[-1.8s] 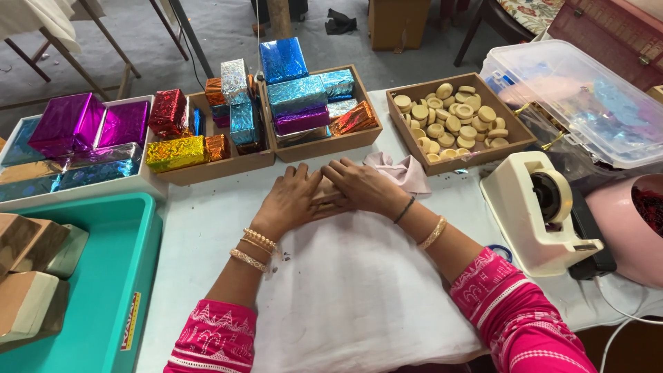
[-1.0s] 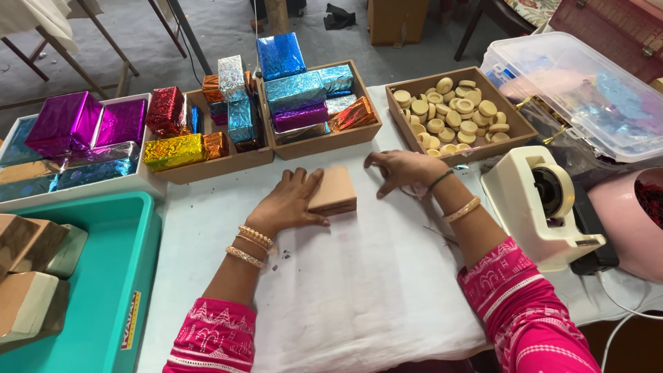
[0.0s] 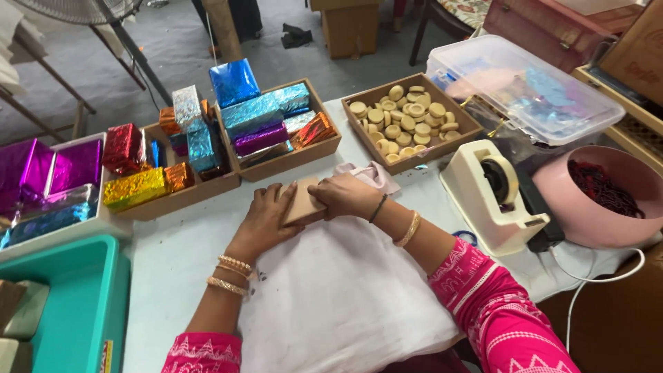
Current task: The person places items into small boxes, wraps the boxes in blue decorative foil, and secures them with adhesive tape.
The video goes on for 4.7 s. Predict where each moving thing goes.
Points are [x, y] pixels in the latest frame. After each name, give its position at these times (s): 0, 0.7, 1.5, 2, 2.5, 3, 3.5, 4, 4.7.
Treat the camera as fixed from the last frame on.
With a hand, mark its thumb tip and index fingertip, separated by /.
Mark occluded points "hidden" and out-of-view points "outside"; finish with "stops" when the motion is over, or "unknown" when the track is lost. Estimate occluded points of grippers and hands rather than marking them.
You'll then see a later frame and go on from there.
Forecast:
blue and silver foil sheet: hidden hidden [538, 118] [538, 118] [538, 118] [543, 117] [528, 127] [519, 111] [470, 199]
clear plastic container lid: [523, 83] [523, 83] [524, 67] [555, 20] [591, 5] [572, 21] [521, 60] [529, 60] [516, 68]
left hand: [302, 229]/[294, 182] [302, 224]/[298, 183] [318, 223]/[316, 193] [444, 162]/[451, 147] [514, 119]/[520, 119] [514, 121]/[522, 115] [522, 134]/[522, 129] [491, 97]/[488, 93] [417, 189]/[424, 182]
right hand: [326, 219]/[322, 198] [361, 138]/[370, 122] [528, 118]/[529, 90] [619, 26]/[612, 24] [610, 27]/outside [550, 65]/[556, 59] [504, 104]/[482, 102] [506, 84]/[515, 68] [501, 113]/[493, 104]

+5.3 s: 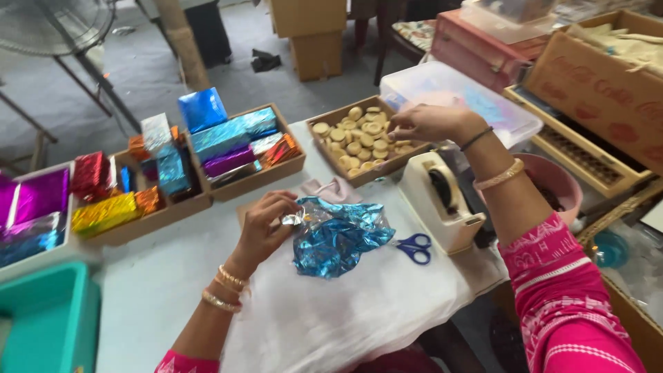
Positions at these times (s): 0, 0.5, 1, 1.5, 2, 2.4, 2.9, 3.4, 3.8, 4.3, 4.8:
blue and silver foil sheet: [337, 236] [313, 239] [313, 245] [319, 262] [315, 252] [311, 264] [312, 265] [316, 268] [314, 267] [317, 270] [323, 273]
left hand: [288, 222]/[293, 214] [260, 234]/[266, 224] [238, 229]/[249, 236] [301, 253]/[287, 229] [280, 230]/[278, 221] [287, 236]/[280, 221] [296, 246]/[286, 220] [291, 246]/[284, 218] [293, 242]/[282, 216] [295, 247]/[287, 217] [301, 254]/[293, 222]
right hand: [394, 137]/[393, 134] [320, 222]/[312, 204] [324, 188]/[324, 191] [311, 201]/[320, 201] [317, 192]/[321, 183] [298, 232]/[289, 220] [296, 234]/[292, 227] [296, 237]/[289, 225] [299, 237]/[291, 227] [298, 240]/[289, 229] [303, 226]/[301, 218]

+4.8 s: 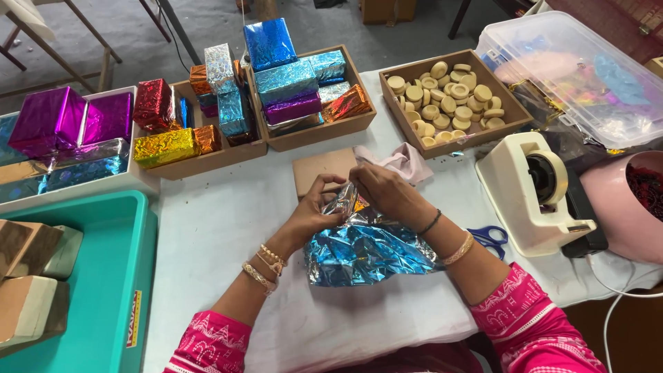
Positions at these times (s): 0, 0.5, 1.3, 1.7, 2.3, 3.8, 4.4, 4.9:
blue and silver foil sheet: [366, 239] [360, 223] [359, 245] [328, 223] [328, 219] [330, 228] [332, 227] [344, 214]
left hand: [347, 216]/[343, 182] [311, 187]/[317, 179] [337, 203]/[345, 191] [300, 180]/[310, 164] [300, 184]/[311, 163] [312, 196]/[321, 195] [313, 198]/[329, 186] [333, 214]/[347, 183]
right hand: [354, 188]/[354, 179] [364, 165]/[373, 162] [348, 179]/[350, 170] [334, 229]/[330, 207] [338, 200]/[331, 200] [336, 215]/[339, 207] [337, 215]/[339, 207] [348, 212]/[348, 201]

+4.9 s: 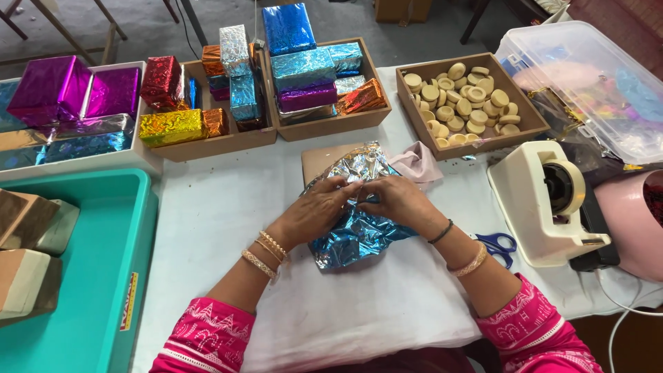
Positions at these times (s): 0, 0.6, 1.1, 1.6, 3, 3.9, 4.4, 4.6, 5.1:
small brown cardboard box: [329, 164] [329, 164] [329, 164] hidden hidden hidden hidden [370, 149] [380, 144]
blue and silver foil sheet: [354, 210] [357, 220] [350, 226] [344, 202] [346, 198] [333, 186] [318, 184] [314, 186] [304, 185]
pale pink cloth: [414, 166] [414, 166] [414, 166] [414, 166] [421, 180] [484, 173] stops
left hand: [343, 210]/[361, 180] [347, 215]/[360, 181] [326, 186]/[341, 163] [290, 166]/[296, 147] [375, 236]/[376, 191] [355, 207]/[346, 166] [354, 208]/[344, 166] [356, 208]/[346, 162] [358, 203]/[336, 163]
right hand: [359, 210]/[360, 198] [370, 220]/[368, 213] [408, 256]/[399, 252] [407, 243]/[401, 239] [415, 177]/[411, 175] [374, 157]/[374, 142] [360, 156]/[367, 139] [361, 152]/[369, 149] [384, 133]/[386, 128]

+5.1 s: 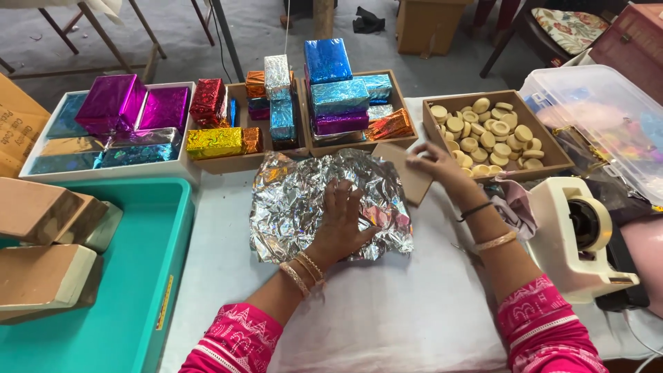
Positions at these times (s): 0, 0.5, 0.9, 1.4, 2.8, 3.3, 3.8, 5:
small brown cardboard box: [404, 173] [366, 174] [345, 184] [342, 208] [345, 211] [342, 215] [347, 208] [361, 202]
blue and silver foil sheet: [329, 207] [334, 210] [336, 216] [342, 218] [346, 218] [349, 221] [354, 214] [350, 206]
left hand: [380, 228]/[361, 188] [386, 241]/[379, 212] [387, 248]/[397, 229] [428, 327]/[437, 301] [345, 236]/[338, 188] [338, 222]/[341, 183] [298, 188]/[296, 160] [345, 266]/[346, 254]
right hand: [409, 163]/[410, 158] [392, 162]/[391, 155] [355, 199]/[358, 182] [350, 235]/[345, 207] [377, 195]/[371, 195] [412, 212]/[415, 211] [409, 207]/[405, 172] [416, 178]/[414, 163]

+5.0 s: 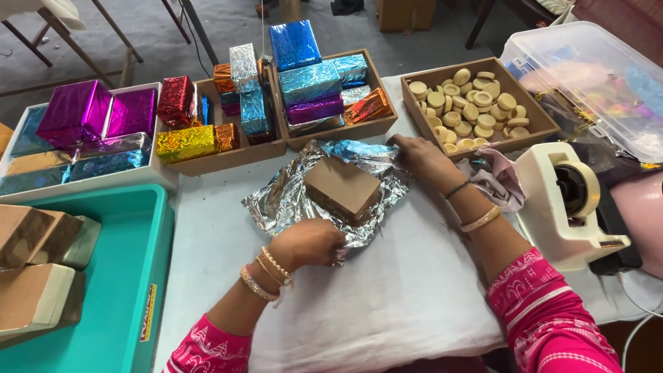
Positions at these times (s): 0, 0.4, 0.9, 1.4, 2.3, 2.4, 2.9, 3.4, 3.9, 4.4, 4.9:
small brown cardboard box: [343, 190] [359, 196] [361, 196] [356, 196] [355, 203] [355, 202] [360, 206] [350, 193] [342, 185] stops
blue and silver foil sheet: [331, 195] [349, 208] [353, 204] [353, 212] [348, 217] [351, 215] [352, 218] [351, 204] [349, 202] [353, 198] [356, 203]
left hand: [332, 257]/[332, 244] [395, 264]/[386, 257] [349, 222]/[350, 175] [345, 227]/[344, 181] [334, 216]/[337, 197] [334, 217]/[337, 197] [329, 215]/[336, 203] [331, 202]/[339, 188] [331, 173]/[330, 169] stops
right hand: [396, 158]/[393, 143] [392, 135]/[388, 126] [393, 151]/[387, 123] [394, 142]/[386, 129] [399, 183]/[392, 166] [404, 164]/[399, 158] [412, 215]/[365, 168] [381, 160]/[376, 155] [373, 209]/[356, 202] [349, 204]/[344, 158] [349, 210]/[342, 168]

